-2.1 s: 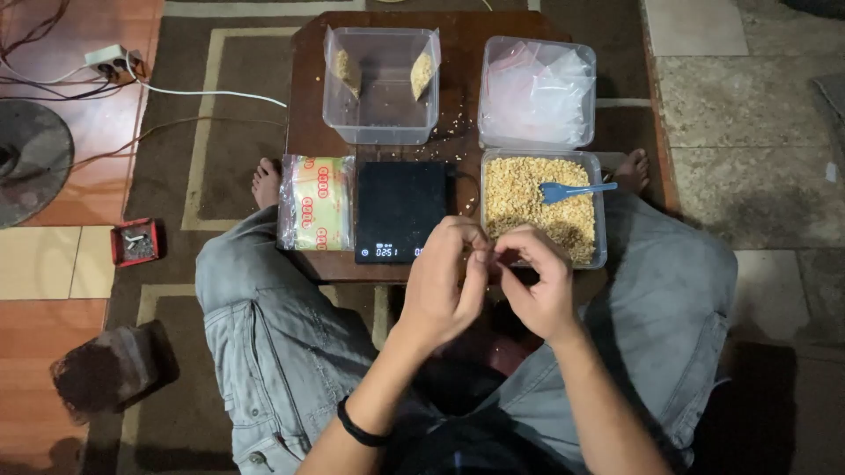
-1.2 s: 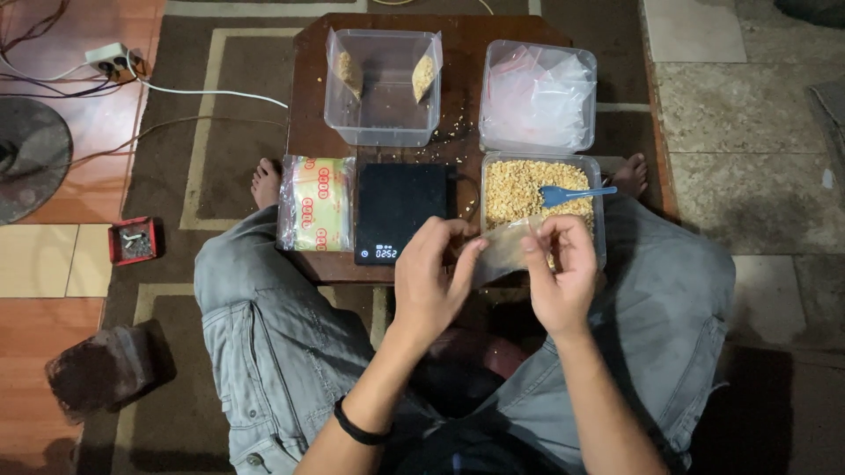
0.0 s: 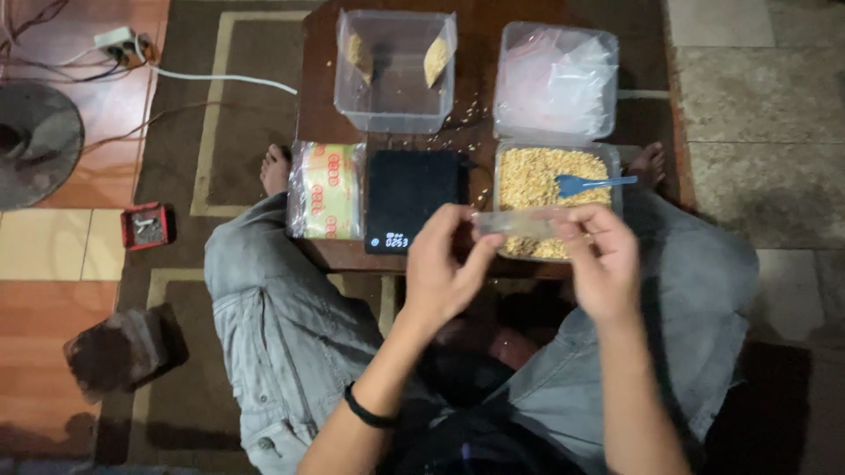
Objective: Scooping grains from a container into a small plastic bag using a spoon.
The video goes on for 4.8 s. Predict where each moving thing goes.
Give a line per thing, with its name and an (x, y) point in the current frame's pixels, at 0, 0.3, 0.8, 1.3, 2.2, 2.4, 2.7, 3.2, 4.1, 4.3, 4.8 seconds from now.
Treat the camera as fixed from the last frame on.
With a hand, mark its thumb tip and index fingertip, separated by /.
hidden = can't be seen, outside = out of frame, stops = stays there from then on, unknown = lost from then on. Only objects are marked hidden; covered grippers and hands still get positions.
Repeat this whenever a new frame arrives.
small clear plastic bag: (519, 224) (537, 225) (530, 253) (514, 272) (510, 187) (513, 195) (507, 198) (512, 199) (545, 192) (544, 192) (535, 186)
blue plastic spoon: (589, 183) (589, 183) (589, 183) (589, 183) (587, 178) (582, 174) (576, 168) (579, 186) (596, 182) (588, 183) (572, 197)
left hand: (507, 236)/(480, 226) (498, 237)/(499, 230) (523, 262)/(527, 248) (536, 297)/(542, 251) (529, 210)/(508, 159) (534, 215)/(519, 169) (529, 217)/(514, 174) (529, 218)/(518, 178) (560, 216)/(542, 173) (564, 215)/(548, 174) (554, 205)/(544, 165)
right hand: (559, 223)/(561, 231) (586, 230)/(593, 229) (536, 264)/(544, 265) (535, 287)/(542, 286) (607, 179)/(615, 173) (586, 169)/(577, 166) (591, 165)/(580, 165) (593, 181)/(578, 181) (610, 172)/(594, 174) (610, 173)/(595, 179) (578, 192)/(568, 193)

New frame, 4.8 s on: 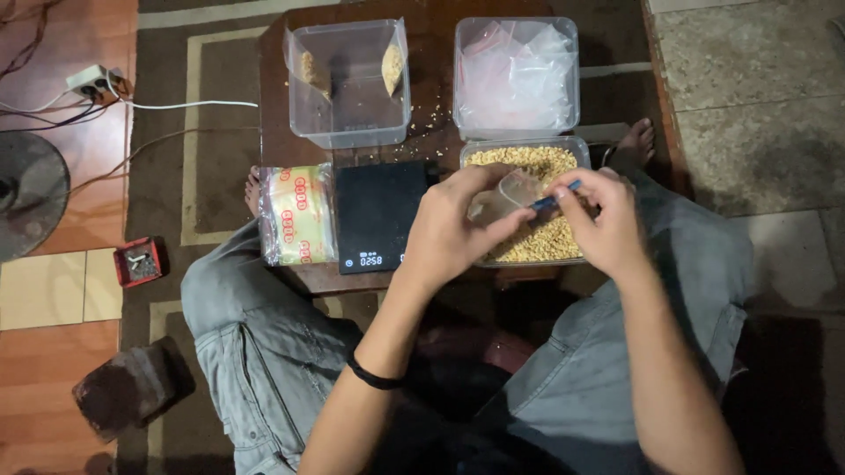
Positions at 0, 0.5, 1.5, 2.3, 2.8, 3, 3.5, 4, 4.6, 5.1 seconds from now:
small clear plastic bag: (504, 198) (519, 205) (512, 200) (524, 200) stops
blue plastic spoon: (554, 197) (589, 178) (565, 199) (598, 175) (576, 186) (561, 190) (601, 171) (576, 179) (569, 188) (597, 176)
left hand: (527, 217)/(512, 174) (542, 231)/(525, 185) (534, 220)/(515, 174) (534, 224)/(516, 177) (533, 217)/(515, 176) (532, 216)/(518, 174) (535, 219)/(516, 174) stops
right hand: (560, 190)/(550, 192) (612, 164)/(594, 169) (580, 190)/(571, 188) (627, 164)/(617, 164) (604, 173)/(591, 168) (572, 180)/(559, 185) (634, 160)/(623, 157) (611, 171)/(602, 168) (590, 176)/(576, 178) (630, 158)/(608, 165)

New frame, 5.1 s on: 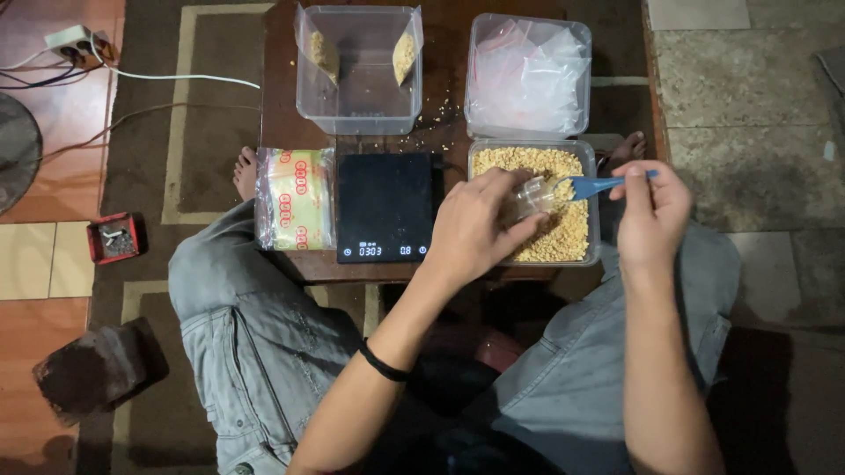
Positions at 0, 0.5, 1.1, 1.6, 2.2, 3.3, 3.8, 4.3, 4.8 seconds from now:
blue plastic spoon: (605, 183) (573, 189) (606, 181) (576, 198) (581, 190) (583, 196) (576, 192) (604, 179) (597, 182)
right hand: (634, 169)/(613, 174) (593, 176)/(577, 185) (642, 173)/(632, 169) (594, 184)/(578, 188) (609, 175)/(589, 180) (605, 182)/(588, 187) (600, 177)/(585, 183) (637, 171)/(626, 166) (625, 171)/(613, 169)

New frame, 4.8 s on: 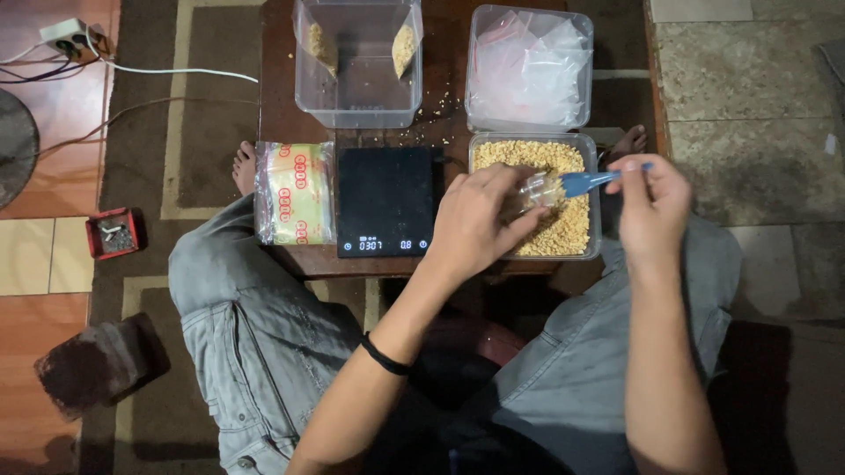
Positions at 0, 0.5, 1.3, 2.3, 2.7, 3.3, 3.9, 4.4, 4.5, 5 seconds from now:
blue plastic spoon: (598, 178) (599, 174) (605, 182) (586, 187) (590, 187) (574, 188) (583, 182) (614, 175) (625, 172) (586, 180)
right hand: (626, 168)/(614, 165) (635, 165)/(625, 162) (638, 169)/(624, 169) (611, 172)/(594, 176) (624, 167)/(604, 173) (592, 181)/(586, 178) (605, 171)/(588, 174) (647, 169)/(634, 165) (663, 166)/(647, 165) (618, 178)/(607, 172)

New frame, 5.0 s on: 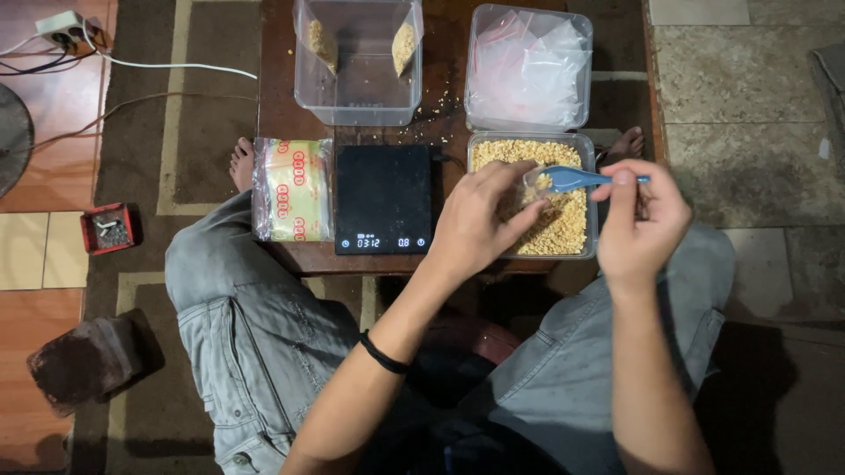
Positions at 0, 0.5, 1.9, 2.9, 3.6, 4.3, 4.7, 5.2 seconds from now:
blue plastic spoon: (588, 178) (610, 174) (618, 173) (573, 190) (596, 180) (595, 181) (581, 187) (598, 175)
right hand: (620, 176)/(609, 170) (648, 160)/(628, 164) (656, 167)/(643, 167) (589, 182)/(576, 183) (629, 174)/(617, 170) (621, 177)/(613, 168) (606, 173)/(590, 177) (635, 167)/(621, 165)

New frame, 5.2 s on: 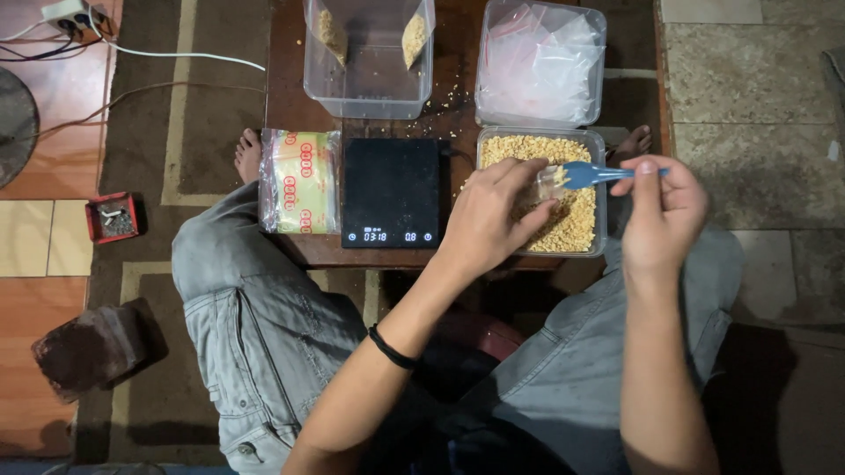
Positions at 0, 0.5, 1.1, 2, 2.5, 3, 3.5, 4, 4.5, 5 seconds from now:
blue plastic spoon: (606, 174) (615, 168) (587, 186) (586, 187) (609, 175) (589, 175) (593, 181) (609, 178) (586, 182) (612, 175)
right hand: (643, 167)/(629, 164) (658, 166)/(645, 163) (609, 176)/(593, 176) (608, 176)/(592, 179) (645, 169)/(631, 166) (614, 178)/(605, 171) (620, 178)/(610, 168) (639, 171)/(626, 171) (610, 178)/(603, 172) (643, 170)/(635, 165)

